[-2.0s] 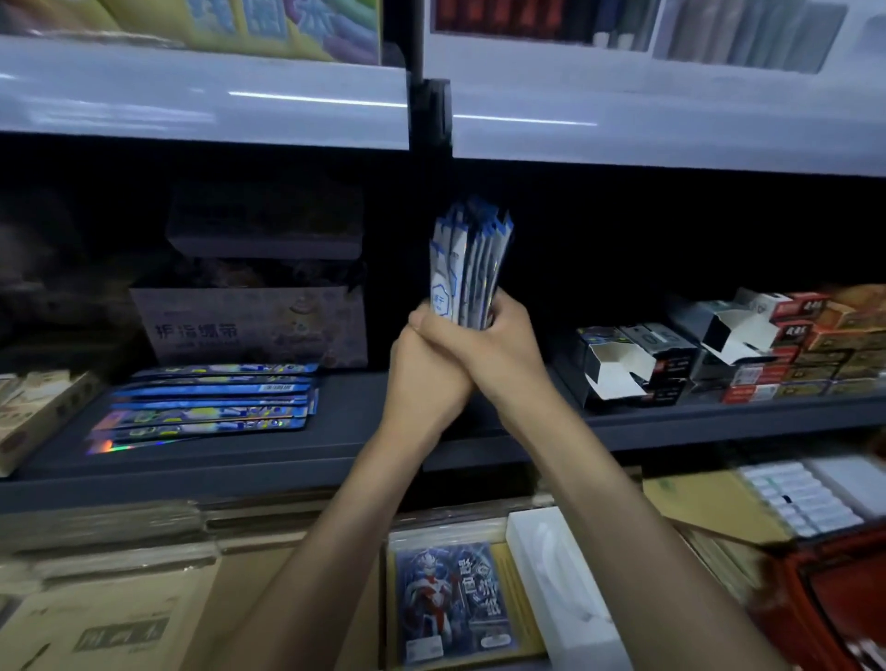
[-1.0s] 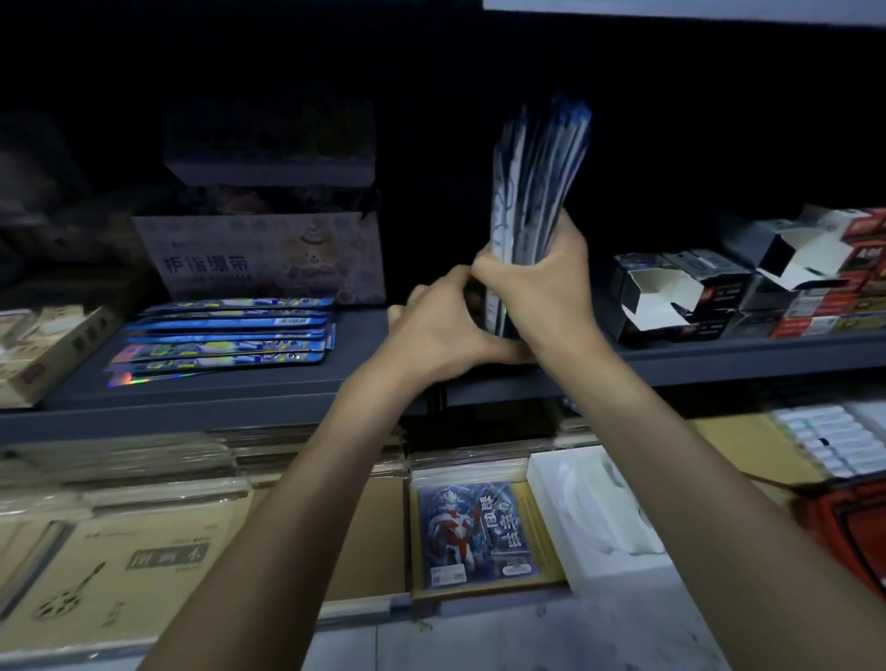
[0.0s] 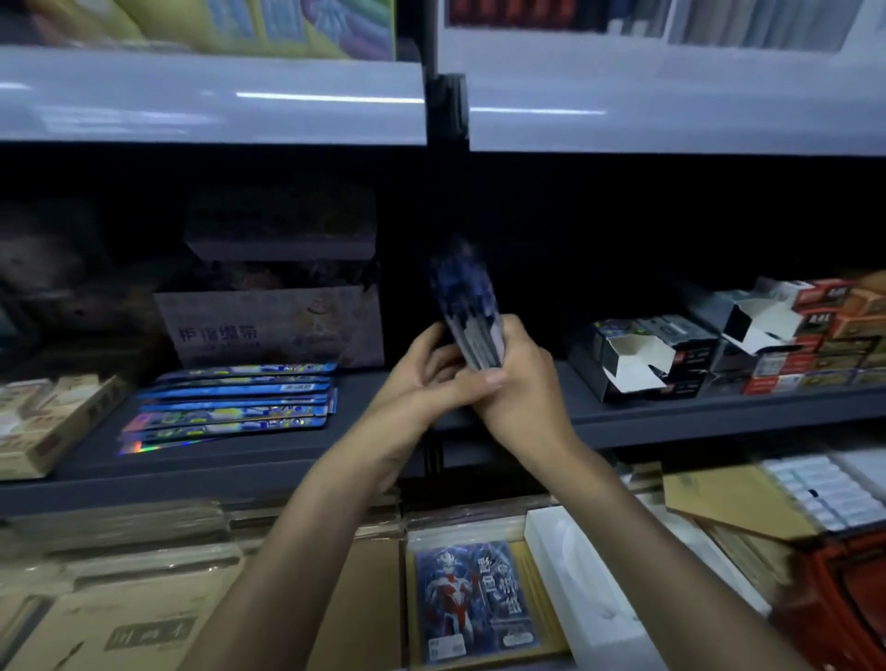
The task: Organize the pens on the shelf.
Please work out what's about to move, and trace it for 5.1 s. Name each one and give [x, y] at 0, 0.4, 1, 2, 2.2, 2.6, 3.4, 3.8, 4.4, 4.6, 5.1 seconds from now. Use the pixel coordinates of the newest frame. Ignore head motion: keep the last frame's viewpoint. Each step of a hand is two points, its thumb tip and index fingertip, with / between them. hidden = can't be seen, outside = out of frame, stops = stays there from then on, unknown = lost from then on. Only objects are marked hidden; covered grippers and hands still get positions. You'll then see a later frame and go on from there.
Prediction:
bundle of white and blue pen packets: [469, 311] [416, 369] [445, 369] [458, 381] [461, 376] [472, 377] [457, 383] [459, 386] [460, 392] [459, 387] [455, 375]
left hand: [496, 391]/[470, 335] [475, 360]/[472, 366] [483, 342]/[504, 363] [431, 434]/[445, 371] [437, 419]/[438, 372] [458, 417]/[443, 357] [462, 416]/[437, 412] [456, 434]/[439, 437] [462, 444]/[443, 446] [447, 435]/[441, 435] [452, 413]/[444, 416]
right hand: [460, 367]/[472, 341] [450, 427]/[466, 379] [503, 401]/[509, 378] [509, 404]/[488, 346] [510, 402]/[494, 345] [506, 408]/[512, 358] [498, 423]/[511, 392] [502, 431]/[515, 402] [514, 437]/[526, 418] [516, 422]/[523, 413] [515, 398]/[522, 399]

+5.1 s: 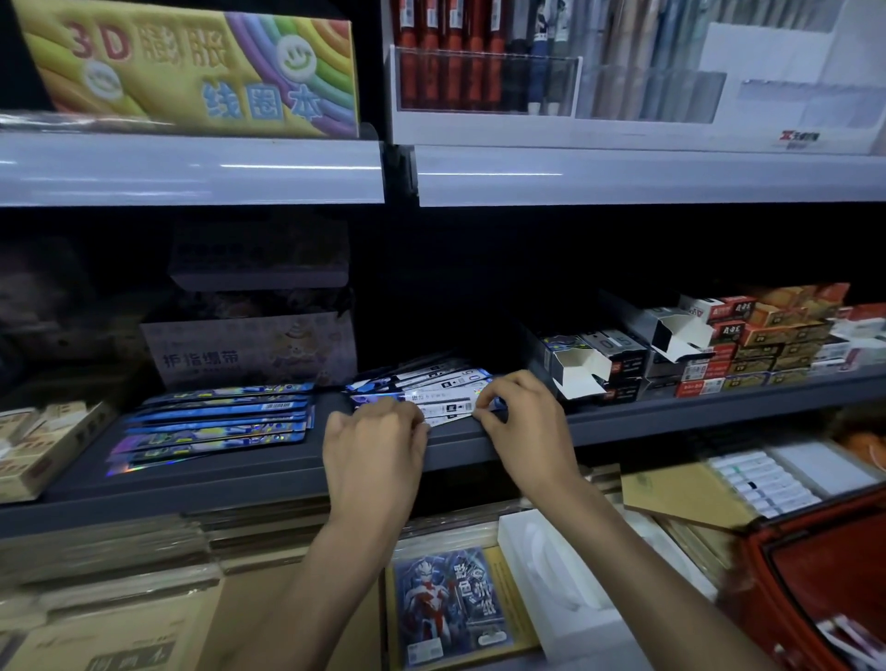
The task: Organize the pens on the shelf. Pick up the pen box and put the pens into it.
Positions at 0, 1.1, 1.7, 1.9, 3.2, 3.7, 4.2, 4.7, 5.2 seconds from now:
holographic pen box: [572, 361] [572, 361] [572, 361] [572, 365] [374, 523] [234, 557] [198, 614] [216, 639] [236, 605]
left hand: [420, 425]/[413, 428] [414, 467]/[418, 462] [467, 441]/[459, 414] [479, 448]/[474, 416] [403, 583]/[362, 528] [266, 631]/[223, 579] [223, 662]/[191, 582] outside/[221, 595] outside/[222, 611]
right hand: [476, 409]/[481, 410] [491, 439]/[495, 429] [546, 402]/[585, 386] [586, 401]/[587, 393] [480, 468]/[459, 459] [337, 558]/[331, 559] [286, 601]/[278, 591] outside/[262, 548] [314, 642]/[289, 495]

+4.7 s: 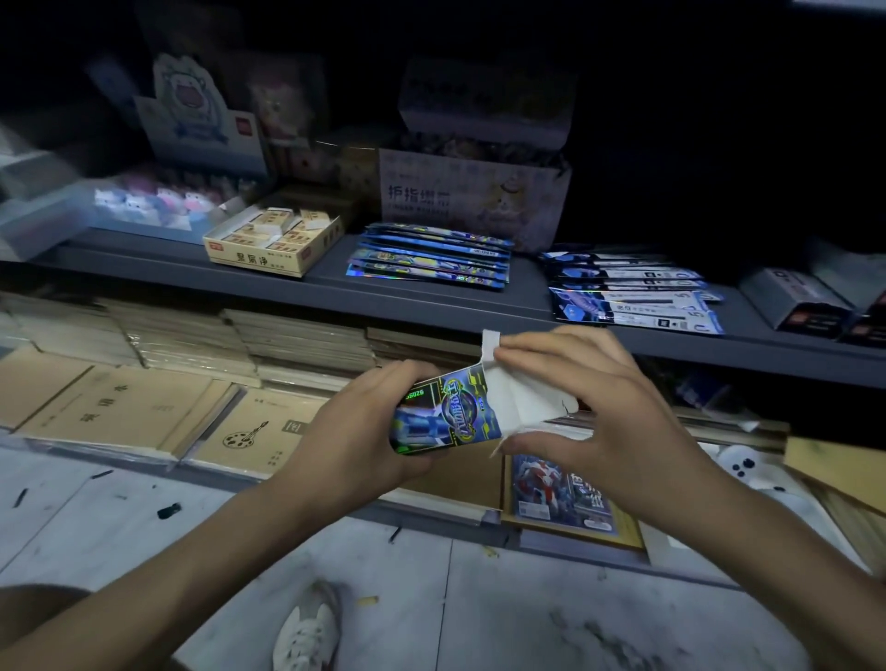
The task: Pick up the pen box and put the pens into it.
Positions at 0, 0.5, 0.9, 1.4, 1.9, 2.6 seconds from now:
holographic pen box: [457, 407] [462, 393] [429, 344] [330, 335] [376, 311] [566, 358]
left hand: [442, 454]/[441, 386] [460, 451]/[445, 395] [466, 396]/[421, 348] [371, 372]/[316, 316] [406, 363]/[378, 333] [480, 299]/[466, 196]
right hand: [503, 448]/[498, 353] [528, 440]/[531, 314] [535, 366]/[559, 273] [414, 304]/[441, 210] [368, 337]/[383, 319] [555, 303]/[553, 305]

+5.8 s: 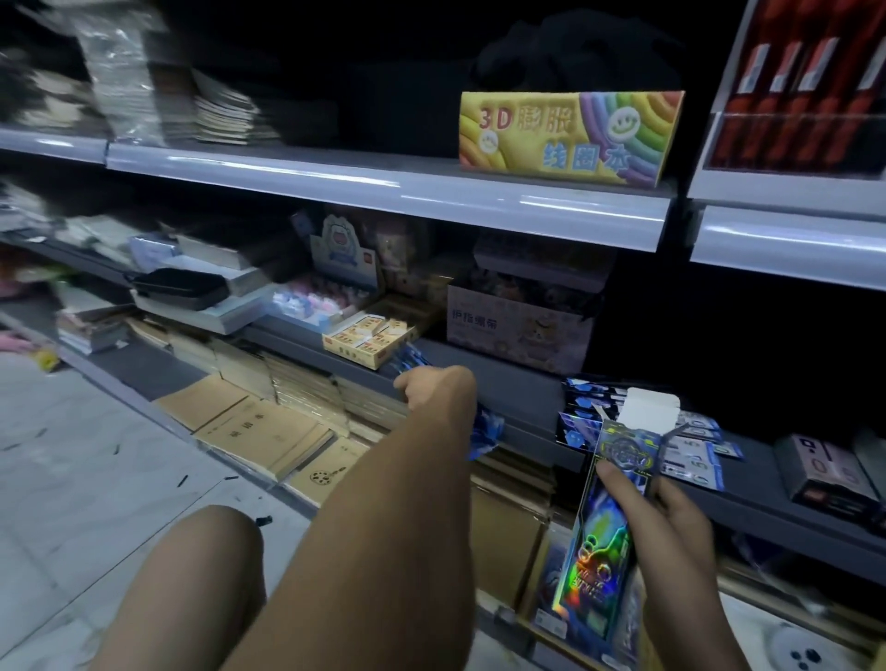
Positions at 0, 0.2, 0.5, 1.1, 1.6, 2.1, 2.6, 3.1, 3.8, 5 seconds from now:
holographic pen box: [606, 526] [585, 530] [537, 539] [524, 532] [541, 527] [576, 524] [578, 496] [551, 533] [550, 567] [489, 656]
bundle of blue holographic pen packets: hidden [422, 411] [430, 447] [456, 413] [468, 393] [471, 323] [488, 402] [495, 484] [497, 521] [477, 585]
right hand: [596, 462]/[604, 480] [577, 465]/[582, 469] [525, 471]/[528, 461] [503, 485]/[517, 470] [517, 475]/[526, 478] [553, 462]/[566, 461] [573, 443]/[589, 430] [542, 477]/[547, 461] [539, 515]/[556, 494] [524, 581]/[538, 587]

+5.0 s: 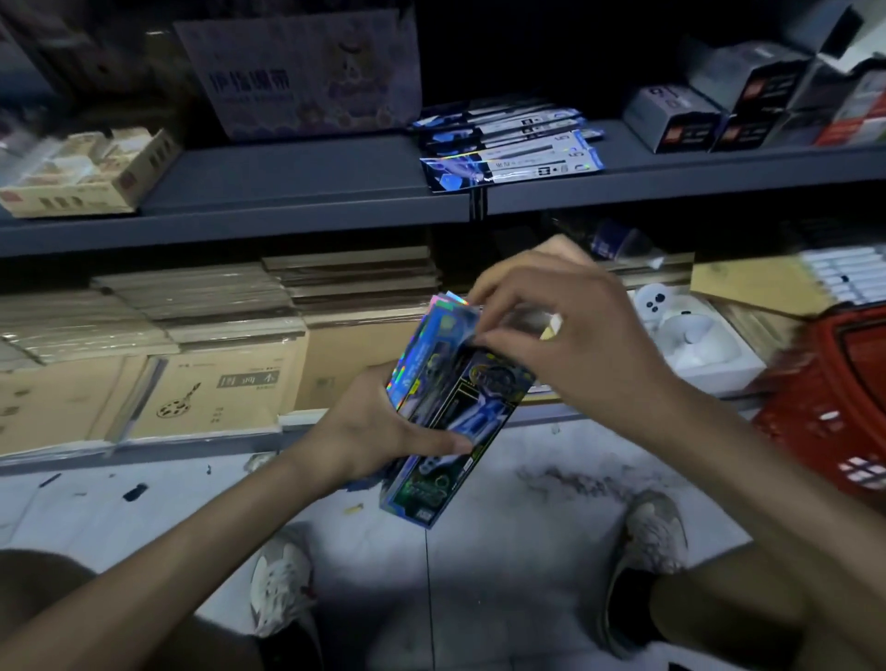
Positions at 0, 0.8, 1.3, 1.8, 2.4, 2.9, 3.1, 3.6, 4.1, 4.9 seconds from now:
holographic pen box: [460, 432] [412, 387] [447, 386] [460, 410] [474, 430] [450, 419] [440, 405] [456, 390] [465, 402] [471, 438]
bundle of blue holographic pen packets: [419, 376] [367, 361] [401, 375] [422, 378] [437, 383] [406, 376] [404, 366] [416, 366] [427, 369] [437, 387]
single holographic pen packet: [446, 362] [575, 278] [513, 346] hidden hidden hidden hidden hidden hidden hidden
single holographic pen packet: hidden hidden hidden hidden [457, 384] [545, 299] [579, 303] [602, 299] hidden hidden
left hand: [465, 444]/[444, 396] [414, 412]/[380, 359] [432, 428]/[397, 376] [453, 435]/[423, 380] [483, 453]/[450, 397] [456, 437]/[421, 385] [444, 427]/[411, 377] [457, 422]/[420, 368] [466, 430]/[429, 373] [484, 453]/[451, 393]
right hand: [472, 334]/[490, 330] [638, 252]/[633, 235] [557, 304]/[574, 282] [491, 364]/[494, 355] [482, 336]/[482, 334] [630, 233]/[631, 235] [653, 245]/[653, 248] [674, 241]/[675, 245] [565, 288]/[567, 302] [478, 384]/[493, 369]

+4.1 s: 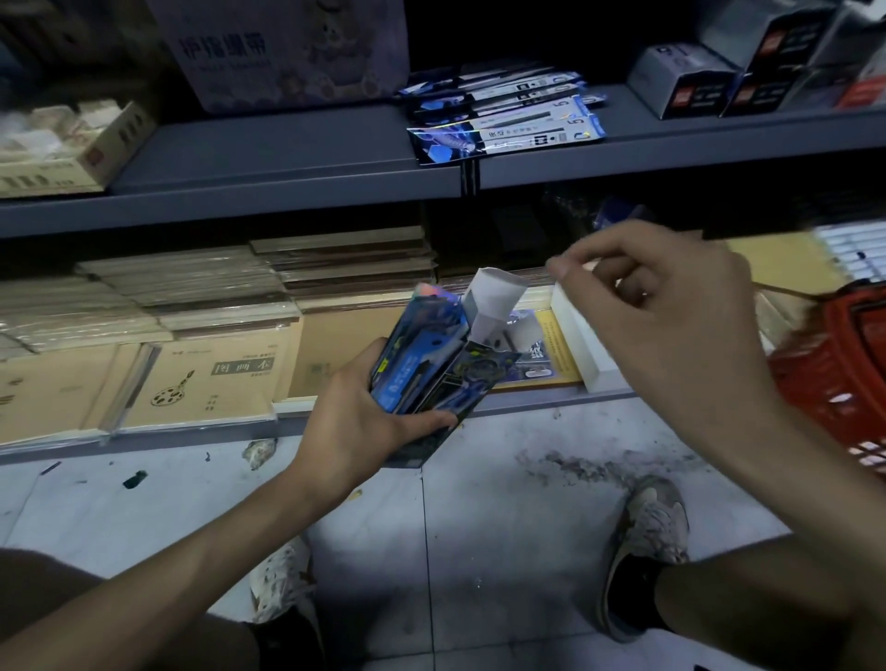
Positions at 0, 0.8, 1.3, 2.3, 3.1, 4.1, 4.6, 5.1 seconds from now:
holographic pen box: [457, 387] [463, 426] [445, 408] [442, 377] [439, 367] [479, 368] [480, 365] [484, 376]
bundle of blue holographic pen packets: [417, 354] [427, 373] [409, 363] [396, 346] [394, 340] [426, 354] [430, 348] [439, 357]
single holographic pen packet: hidden [440, 389] [495, 310] [567, 259] [567, 281] [528, 337] hidden hidden
left hand: [457, 417]/[419, 358] [476, 441]/[442, 378] [455, 426]/[419, 370] [441, 407]/[405, 347] [437, 399]/[399, 342] [461, 421]/[427, 359] [465, 408]/[426, 349] [467, 419]/[431, 359]
right hand: [559, 264]/[561, 279] [467, 369]/[482, 353] [583, 241]/[605, 244] [666, 240]/[725, 227] [651, 257]/[710, 242] [547, 323]/[564, 275] [515, 327]/[553, 333] [516, 348]/[563, 336]

